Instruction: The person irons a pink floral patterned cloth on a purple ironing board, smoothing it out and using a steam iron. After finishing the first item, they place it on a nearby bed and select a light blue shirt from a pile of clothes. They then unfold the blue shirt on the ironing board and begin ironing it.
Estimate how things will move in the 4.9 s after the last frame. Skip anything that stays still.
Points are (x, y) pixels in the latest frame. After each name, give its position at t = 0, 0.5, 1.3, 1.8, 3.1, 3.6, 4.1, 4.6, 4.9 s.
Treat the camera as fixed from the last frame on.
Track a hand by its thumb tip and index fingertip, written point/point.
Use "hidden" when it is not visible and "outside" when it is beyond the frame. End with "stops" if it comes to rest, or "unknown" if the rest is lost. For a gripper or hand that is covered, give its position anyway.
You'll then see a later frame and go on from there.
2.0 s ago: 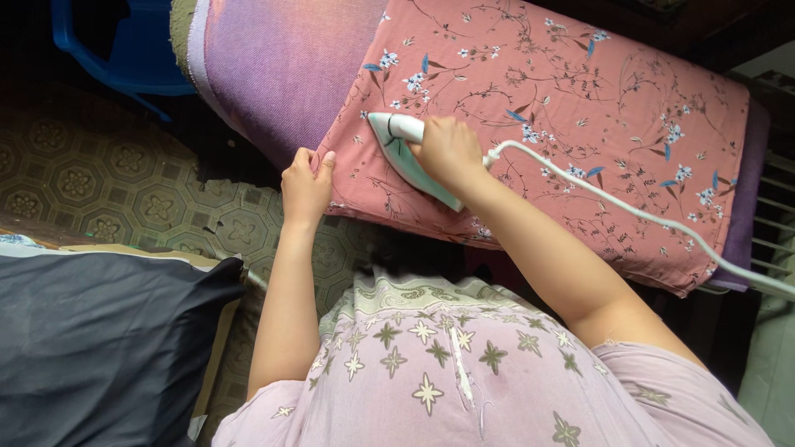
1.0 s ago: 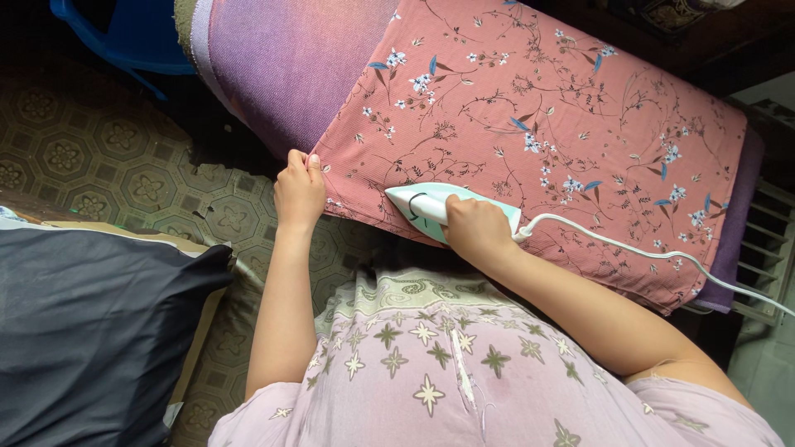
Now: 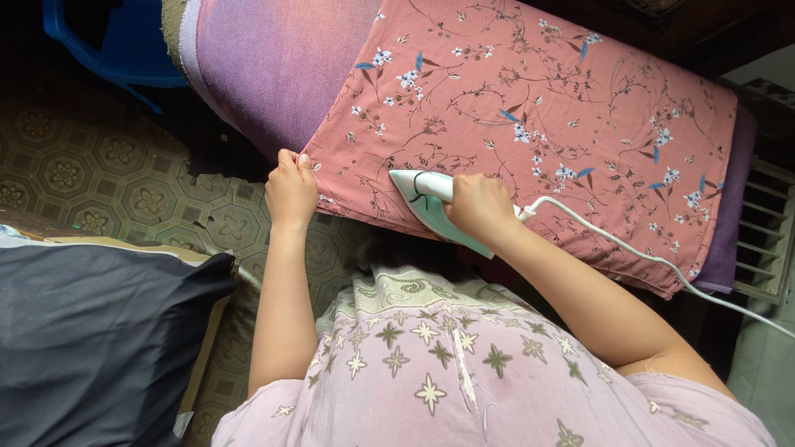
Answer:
white and teal steam iron: (441, 205) (390, 177) (386, 176) (386, 179) (479, 184) (562, 169) (635, 185) (689, 210) (612, 220)
left hand: (304, 154)/(299, 162) (304, 152)/(299, 162) (304, 152)/(300, 163) (307, 154)/(302, 164) (384, 167)/(359, 148) (457, 158)/(434, 131) (527, 160)/(511, 122) (539, 162)/(519, 120) (537, 159)/(520, 119)
right hand: (449, 201)/(460, 193) (394, 181)/(407, 167) (385, 188)/(401, 169) (385, 193)/(401, 175) (479, 194)/(490, 170) (557, 178)/(579, 157) (626, 189)/(655, 177) (679, 208)/(712, 202) (607, 227)/(634, 215)

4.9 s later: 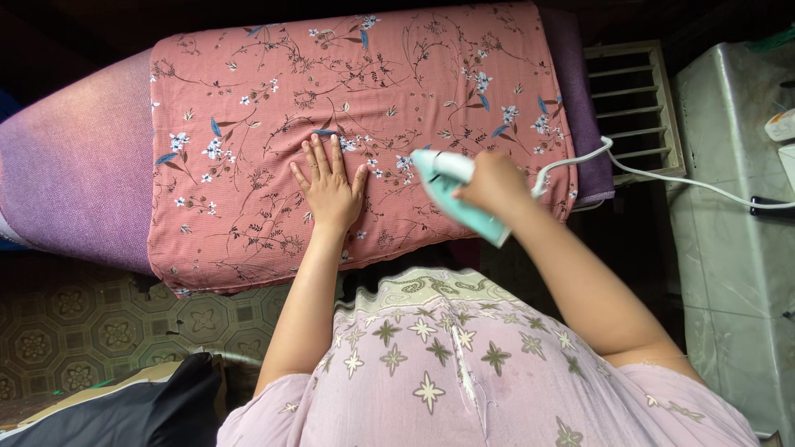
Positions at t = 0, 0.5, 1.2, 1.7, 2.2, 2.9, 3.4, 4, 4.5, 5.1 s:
white and teal steam iron: (460, 190) (469, 189) (511, 173) (461, 158) (468, 105) (319, 163) (430, 89) (437, 189) (565, 99) (624, 87)
left hand: (364, 166)/(330, 137) (365, 166)/(330, 136) (364, 169)/(329, 139) (326, 183)/(286, 157) (297, 202)/(252, 179) (275, 220)/(210, 208) (279, 215)/(222, 200) (360, 162)/(328, 133) (432, 167)/(402, 133) unknown
right hand: (456, 200)/(478, 175) (467, 198)/(494, 180) (501, 181)/(528, 161) (459, 166)/(484, 143) (460, 107)/(487, 94) (327, 173)/(340, 138) (420, 92)/(446, 64) (436, 197)/(456, 176) (555, 100)/(586, 84) (619, 79)/(643, 80)

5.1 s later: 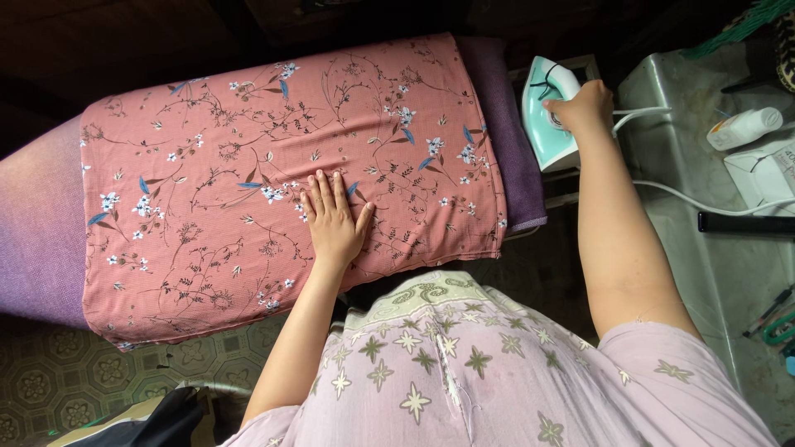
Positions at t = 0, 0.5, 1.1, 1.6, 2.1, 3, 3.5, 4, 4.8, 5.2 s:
white and teal steam iron: (551, 112) (535, 100) (540, 105) stops
pink floral cloth: (292, 184) (292, 184) (292, 184) (284, 187) (288, 188) (309, 230) (325, 248) (305, 195) (316, 177) (315, 174)
right hand: (545, 105)/(570, 104) (522, 80)/(546, 48) (456, 168)/(478, 139) (447, 177)/(456, 157) (445, 204)/(452, 210) (514, 272)/(520, 264) (507, 298)/(517, 285) (468, 223)/(494, 198) (504, 217)/(510, 217) (444, 132)/(472, 105)

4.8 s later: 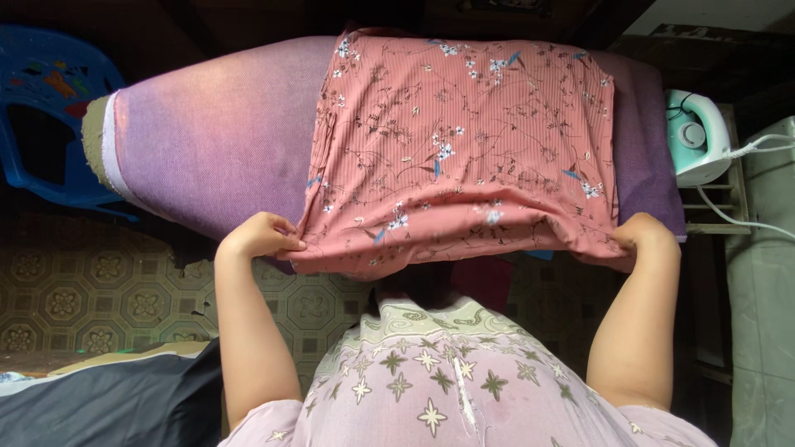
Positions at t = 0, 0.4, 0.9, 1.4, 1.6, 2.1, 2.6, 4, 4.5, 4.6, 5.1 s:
pink floral cloth: (460, 155) (454, 155) (448, 164) (418, 166) (394, 189) (308, 302) (215, 380) (2, 263) outside outside outside
left hand: (302, 237)/(295, 228) (335, 140)/(300, 119) (350, 112)/(322, 107) (289, 173)/(297, 165) (257, 244)/(269, 237) outside outside outside outside outside outside
right hand: (623, 234)/(626, 236) (589, 142)/(623, 124) (548, 100)/(564, 101) (504, 81)/(493, 87) (459, 99)/(451, 100) (291, 186)/(277, 187) (166, 290)/(158, 290) outside outside outside outside

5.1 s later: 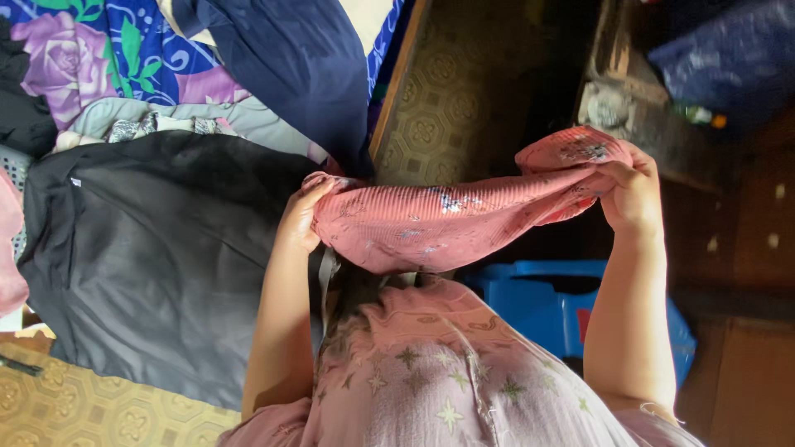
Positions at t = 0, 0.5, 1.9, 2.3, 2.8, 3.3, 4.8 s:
pink floral cloth: (453, 214) (413, 128) (285, 56) stops
left hand: (329, 184)/(327, 177) (285, 92)/(279, 66) (194, 32)/(126, 17) (221, 106)/(153, 105) (267, 245)/(207, 281) (309, 373)/(268, 438) outside
right hand: (601, 165)/(598, 149) outside outside (238, 23)/outside (246, 149)/(201, 132) (267, 262)/(224, 256) outside

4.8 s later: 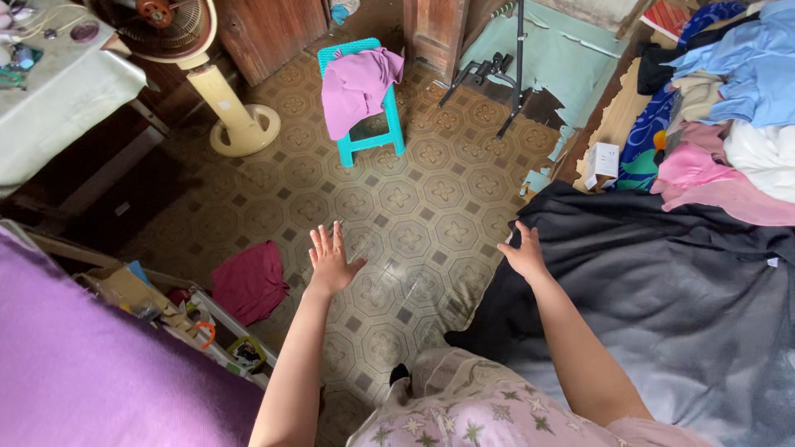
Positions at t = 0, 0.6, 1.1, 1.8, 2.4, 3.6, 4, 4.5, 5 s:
light blue shirt: (745, 68) (745, 68) (745, 68) (745, 68) (745, 68) (739, 62) (740, 53) (760, 23) (741, 64)
red garment: hidden hidden hidden outside outside outside outside outside (794, 82)
left hand: (367, 263)/(334, 222) (424, 139)/(406, 100) (511, 86)/(514, 47) (614, 51)/(642, 16) (753, 48)/outside outside outside outside outside
right hand: (498, 244)/(518, 218) (550, 166)/(577, 154) (622, 125)/(656, 112) (696, 87)/(742, 79) (750, 62)/outside (732, 59)/(757, 52) (734, 45)/(760, 41) (767, 10)/(789, 5) (777, 55)/(794, 55)

